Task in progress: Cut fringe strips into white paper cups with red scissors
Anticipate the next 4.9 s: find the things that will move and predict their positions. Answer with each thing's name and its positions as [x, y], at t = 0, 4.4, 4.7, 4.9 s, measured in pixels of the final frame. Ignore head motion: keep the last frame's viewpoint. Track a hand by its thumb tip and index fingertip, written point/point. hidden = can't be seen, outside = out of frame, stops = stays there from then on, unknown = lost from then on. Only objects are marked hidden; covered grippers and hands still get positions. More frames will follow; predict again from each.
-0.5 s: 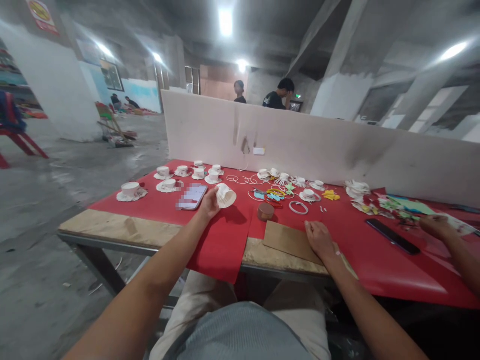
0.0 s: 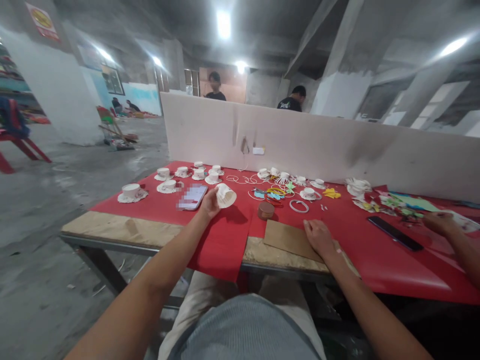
red paper sheet: hidden [310, 185] [283, 183] [284, 187]
right hand: [303, 225]/[304, 220] [353, 180]/[347, 183] [300, 179]/[302, 177] [288, 195]/[289, 192]

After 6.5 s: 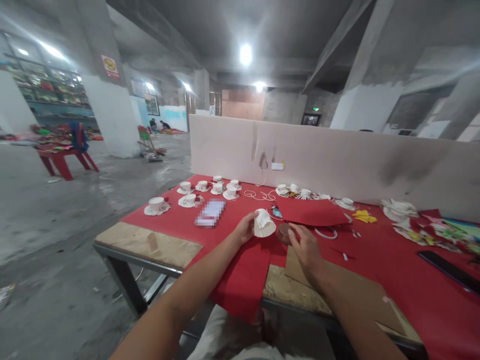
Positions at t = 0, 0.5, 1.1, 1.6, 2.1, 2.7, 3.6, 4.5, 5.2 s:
white fringed paper cup: [263, 223] [265, 222] [266, 225] [267, 223] [287, 198] [294, 215] [277, 212] [261, 208] [263, 211]
left hand: [259, 213]/[265, 213] [260, 212]/[268, 213] [262, 214]/[269, 215] [263, 214]/[271, 215] [278, 187]/[288, 188] [288, 198]/[298, 206] [271, 201]/[279, 205] [255, 200]/[261, 202] [256, 200]/[266, 202]
right hand: [288, 229]/[288, 223] [313, 357]/[301, 344] [293, 332]/[293, 337] [311, 329]/[308, 336] [347, 217]/[367, 180] [307, 210]/[300, 199] [280, 205]/[282, 203] [294, 217]/[295, 214] [297, 213]/[297, 211]

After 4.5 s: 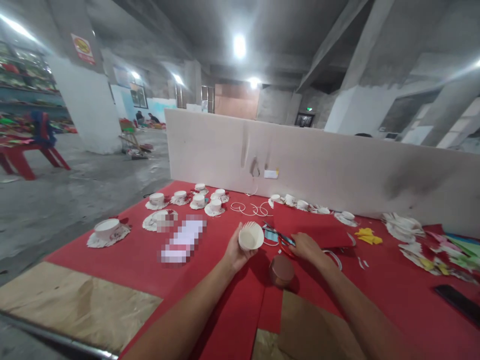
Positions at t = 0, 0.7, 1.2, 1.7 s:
white fringed paper cup: [251, 237] [254, 239] [262, 247] [273, 227]
red-handled scissors: [283, 239] [290, 238] [297, 223] [305, 202]
blue and yellow paper scrap: [271, 235] [271, 235] [275, 232] [281, 228]
left hand: [244, 225]/[251, 229] [245, 224]/[257, 226] [252, 226]/[265, 230] [266, 206]/[274, 208]

